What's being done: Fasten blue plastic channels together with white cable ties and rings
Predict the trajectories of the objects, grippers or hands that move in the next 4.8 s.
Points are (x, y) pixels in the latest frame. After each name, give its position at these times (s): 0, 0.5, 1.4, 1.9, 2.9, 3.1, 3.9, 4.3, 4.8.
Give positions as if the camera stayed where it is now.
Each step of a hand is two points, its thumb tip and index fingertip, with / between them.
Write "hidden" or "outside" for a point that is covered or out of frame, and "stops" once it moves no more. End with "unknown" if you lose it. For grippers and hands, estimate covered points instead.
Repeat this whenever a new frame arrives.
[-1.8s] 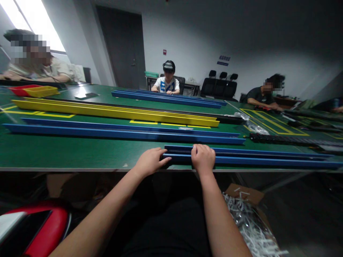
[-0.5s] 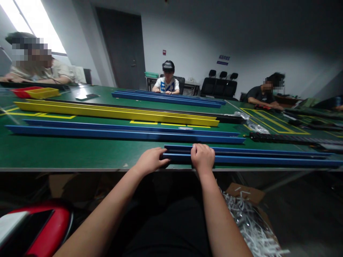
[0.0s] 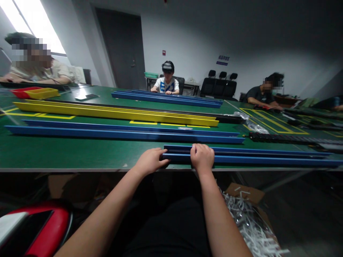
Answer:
left hand: (169, 160)/(168, 151) (169, 160)/(168, 150) (168, 160)/(168, 150) (169, 160)/(168, 151) (169, 160)/(169, 150) (169, 160)/(169, 150) (169, 160)/(169, 151) (167, 161)/(170, 151) (161, 156)/(170, 152)

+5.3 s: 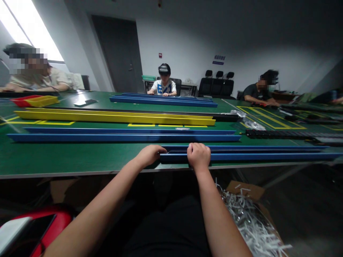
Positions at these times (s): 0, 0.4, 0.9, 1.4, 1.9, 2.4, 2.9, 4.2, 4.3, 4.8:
thin white strip: (167, 152) (170, 151) (180, 145) (188, 147) (187, 147) (187, 147) (187, 147) (189, 148) (189, 148) (199, 142)
left hand: (159, 156)/(167, 153) (167, 150)/(166, 153) (176, 143)/(175, 146) (188, 146)/(188, 147) (187, 149)/(187, 150) (186, 147)/(187, 148) (186, 147)/(186, 149) (189, 153)/(185, 143) (188, 155)/(183, 145) (177, 158)/(170, 148)
right hand: (192, 146)/(190, 149) (192, 146)/(190, 149) (191, 146)/(190, 148) (188, 147)/(190, 146) (188, 146)/(189, 146) (188, 147)/(189, 146) (188, 146)/(189, 146) (191, 147)/(190, 145) (192, 147)/(190, 144) (201, 139)/(196, 137)

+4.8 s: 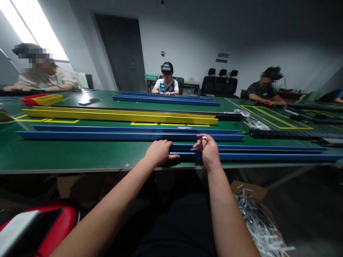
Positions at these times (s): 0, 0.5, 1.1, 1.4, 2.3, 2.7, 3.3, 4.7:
long blue plastic channel: (250, 153) (243, 154) (241, 154) (240, 154) (225, 156) (224, 156) (223, 155) (208, 156)
thin white strip: (202, 141) (204, 146) (205, 149) (208, 144) (201, 154) (206, 151) (209, 151) (205, 149)
left hand: (179, 157)/(172, 147) (168, 156)/(163, 144) (187, 157)/(183, 144) (188, 158)/(182, 145) (169, 160)/(166, 145) (169, 160)/(167, 145) (194, 162)/(186, 148) (174, 161)/(171, 146)
right hand: (204, 138)/(199, 136) (202, 147)/(205, 151) (208, 156)/(208, 156) (213, 148)/(209, 150) (201, 159)/(204, 160) (203, 155)/(210, 159) (212, 153)/(212, 156) (204, 150)/(209, 153)

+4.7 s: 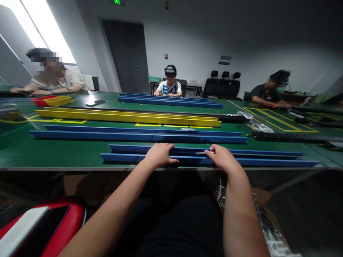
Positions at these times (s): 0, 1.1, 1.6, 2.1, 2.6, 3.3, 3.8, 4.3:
long blue plastic channel: (211, 157) (204, 157) (199, 158) (187, 158) (185, 157) (182, 154) (183, 153) (175, 156)
thin white strip: (208, 150) (212, 152) (214, 154) (209, 154) (209, 150) (209, 149) (214, 147) (212, 152)
left hand: (178, 162)/(175, 147) (186, 163)/(182, 149) (190, 164)/(184, 149) (174, 164)/(172, 147) (175, 163)/(172, 148) (183, 159)/(180, 144) (183, 160)/(179, 144) (178, 162)/(175, 146)
right hand: (207, 151)/(212, 155) (205, 154)/(210, 154) (215, 154)/(214, 156) (212, 152)/(210, 154) (207, 152)/(213, 156) (213, 151)/(210, 154) (210, 149)/(214, 152) (210, 154)/(210, 152)

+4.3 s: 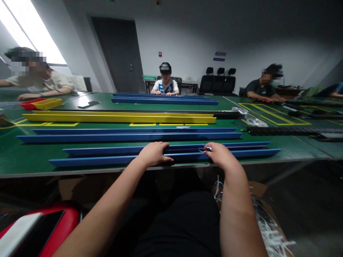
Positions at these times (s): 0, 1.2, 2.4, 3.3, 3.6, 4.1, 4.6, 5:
long blue plastic channel: (170, 154) (162, 155) (153, 156) (137, 156) (135, 156) (115, 157) (113, 157) (112, 157)
left hand: (173, 161)/(170, 145) (176, 161)/(173, 145) (181, 161)/(178, 146) (196, 159)/(191, 145) (197, 159)/(189, 148) (171, 160)/(168, 146) (185, 158)/(180, 146) (195, 158)/(187, 147)
right hand: (205, 150)/(205, 148) (209, 147)/(211, 149) (207, 149)/(206, 153) (209, 145)/(212, 151) (211, 144)/(213, 148) (203, 153)/(204, 150) (208, 148)/(210, 152) (209, 146)/(211, 150)

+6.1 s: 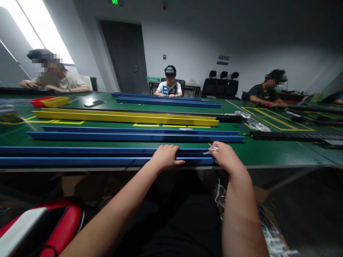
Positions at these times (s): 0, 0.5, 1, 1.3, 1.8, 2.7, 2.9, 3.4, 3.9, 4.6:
long blue plastic channel: (108, 157) (109, 157) (101, 156) stops
thin white strip: (213, 149) (214, 152) (211, 157) (211, 154) (213, 145) (218, 141) (217, 144) (226, 141) (228, 146) (227, 151)
left hand: (184, 162)/(179, 150) (196, 163)/(189, 151) (177, 160)/(174, 146) stops
right hand: (210, 149)/(213, 153) (208, 154)/(211, 152) (209, 156)/(208, 155) (213, 152)/(207, 149) (211, 146)/(209, 148) (217, 144)/(214, 142) (215, 145)/(211, 142) (219, 139)/(220, 148) (234, 137)/(227, 148) (231, 140)/(228, 139)

